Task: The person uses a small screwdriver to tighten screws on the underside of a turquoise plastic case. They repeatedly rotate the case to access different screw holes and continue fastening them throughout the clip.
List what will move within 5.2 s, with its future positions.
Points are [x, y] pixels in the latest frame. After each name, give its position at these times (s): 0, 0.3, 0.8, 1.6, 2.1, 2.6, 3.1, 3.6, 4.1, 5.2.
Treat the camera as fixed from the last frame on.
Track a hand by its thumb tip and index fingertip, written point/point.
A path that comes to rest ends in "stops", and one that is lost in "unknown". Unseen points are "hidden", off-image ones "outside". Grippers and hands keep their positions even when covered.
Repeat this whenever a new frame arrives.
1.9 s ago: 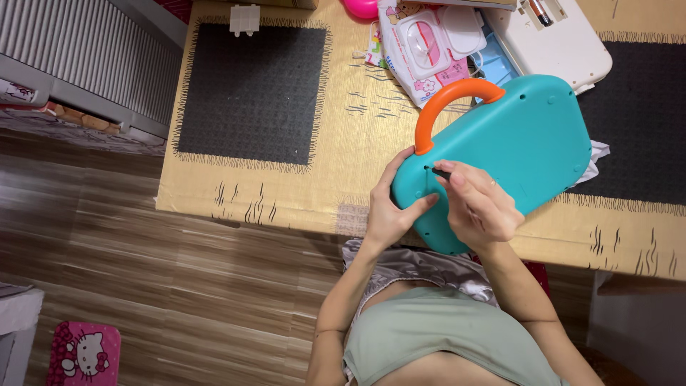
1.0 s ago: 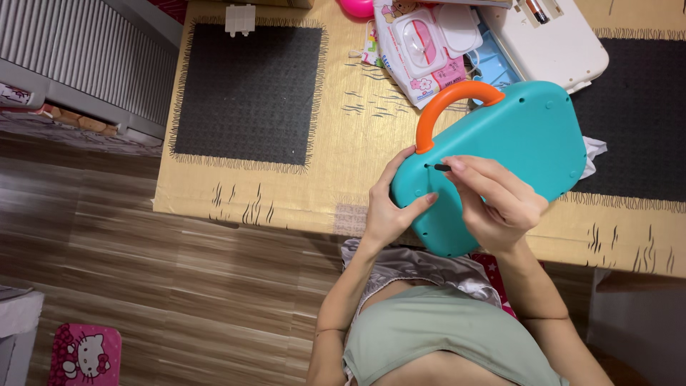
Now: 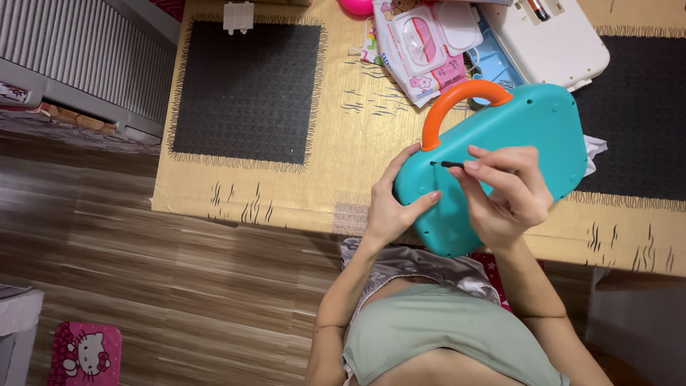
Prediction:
right hand: [451, 162]/[467, 162] [456, 169]/[466, 163] [459, 164]/[464, 153] [450, 161]/[457, 154] [456, 163]/[471, 150] [453, 155]/[459, 148] [456, 155]/[460, 145] [462, 157]/[463, 143] [459, 156]/[465, 145] [456, 156]/[452, 145]

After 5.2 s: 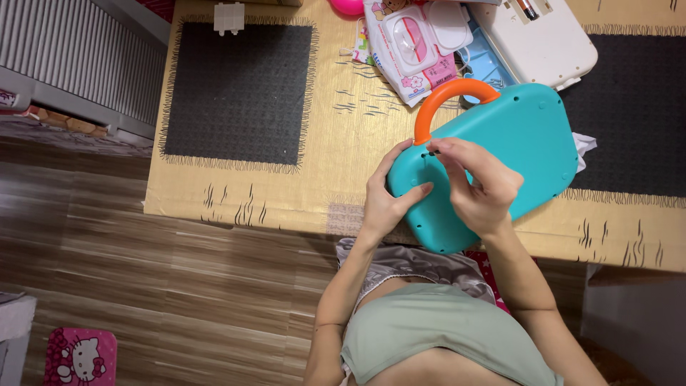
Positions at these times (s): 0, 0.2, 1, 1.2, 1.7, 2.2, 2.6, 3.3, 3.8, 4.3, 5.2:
turquoise plastic case with orange handle: [483, 164] [481, 164] [499, 72] [378, 144] [392, 129] [479, 107] [403, 120] [415, 139] stops
small black screwdriver: [433, 153] [434, 153] hidden hidden hidden hidden [518, 152] [468, 195] [451, 194] stops
left hand: [429, 189]/[411, 142] [429, 188]/[411, 142] [361, 113]/[384, 88] [351, 81]/[372, 59] [374, 64]/[398, 49] [396, 123]/[404, 103] [380, 179]/[357, 161] [422, 198]/[430, 186] [415, 176]/[423, 164] [415, 176]/[423, 164] [441, 192]/[451, 179]
right hand: [447, 154]/[443, 142] [451, 148]/[450, 139] [471, 152]/[511, 114] [415, 177]/[431, 149] [422, 184]/[459, 145] [515, 130]/[503, 121] [507, 141]/[521, 132] [470, 199]/[486, 189] [450, 194]/[460, 186] [449, 192]/[450, 179] [449, 196]/[450, 189]

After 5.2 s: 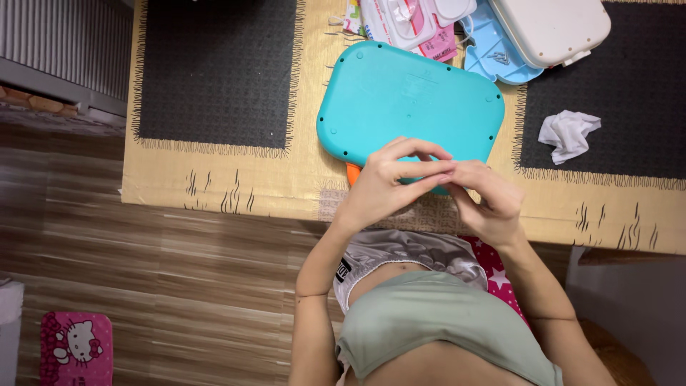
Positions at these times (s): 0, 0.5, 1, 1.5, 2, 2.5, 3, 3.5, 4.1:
turquoise plastic case with orange handle: [411, 116] [411, 116] [411, 116] [411, 116] [411, 116] [411, 116] [411, 116] [411, 116] [449, 112]
left hand: [441, 180]/[452, 166] [445, 193]/[455, 178] [459, 198]/[447, 183] [436, 195]/[440, 185] [445, 188]/[435, 172] [439, 189]/[437, 178] [442, 190]/[432, 180] [436, 217]/[444, 163] [442, 199]/[421, 181]
right hand: [447, 181]/[450, 175] [475, 182]/[489, 155] [449, 201]/[458, 188] [449, 190]/[432, 172] [444, 183]/[450, 173] [440, 187]/[448, 171] [443, 188]/[444, 166] [548, 146]/[554, 142] [513, 129]/[549, 76]

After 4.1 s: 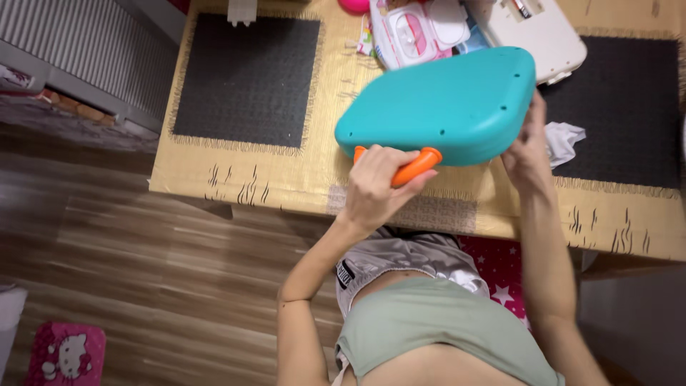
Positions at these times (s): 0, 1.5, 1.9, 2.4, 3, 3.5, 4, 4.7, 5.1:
turquoise plastic case with orange handle: [439, 109] [667, 37] [573, 53] [428, 145] [456, 148] stops
small black screwdriver: hidden hidden hidden hidden [399, 119] [381, 116] [377, 125] [373, 113] [379, 116]
left hand: [432, 174]/[414, 157] [496, 25]/[510, 19] [391, 23]/[416, 19] [358, 132]/[374, 125] [383, 140]/[375, 119] [377, 144]/[376, 121] [375, 133]/[379, 123] [367, 114]/[371, 99] [383, 123]/[386, 110]
right hand: [495, 132]/[525, 90] outside [573, 76]/[623, 36] [411, 203]/[414, 174] [410, 106]/[401, 101] [386, 100]/[375, 83] [375, 113]/[374, 98] [379, 118]/[373, 106] [380, 120]/[369, 98]

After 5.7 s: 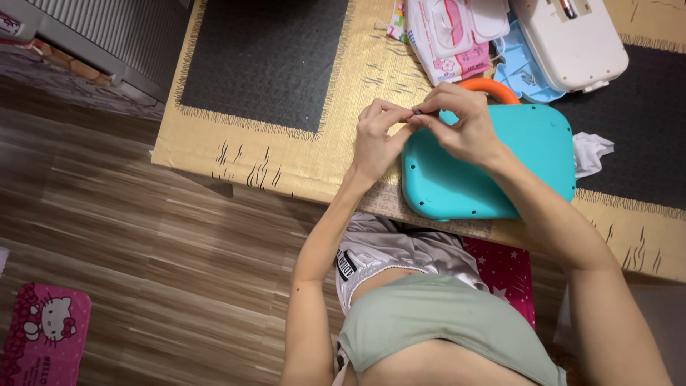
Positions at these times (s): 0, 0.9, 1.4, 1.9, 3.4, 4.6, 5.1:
right hand: [419, 119]/[421, 111] [415, 121]/[423, 116] [419, 126]/[415, 117] [417, 122]/[412, 112] [438, 121]/[418, 117] [435, 118]/[440, 110] [429, 122]/[421, 106]

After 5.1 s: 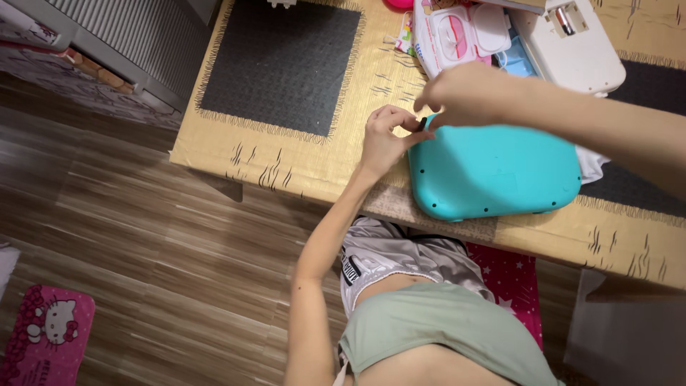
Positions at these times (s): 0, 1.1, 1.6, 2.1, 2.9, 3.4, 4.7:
left hand: [427, 138]/[415, 131] [418, 138]/[430, 128] [419, 138]/[419, 127] [419, 134]/[412, 126] [417, 137]/[413, 129] [418, 140]/[412, 136] [413, 137]/[417, 125]
right hand: [435, 128]/[427, 113] [423, 132]/[415, 122] [425, 132]/[413, 115] [423, 132]/[419, 123] [414, 134]/[423, 117] [417, 129]/[417, 119] [421, 131]/[419, 111]

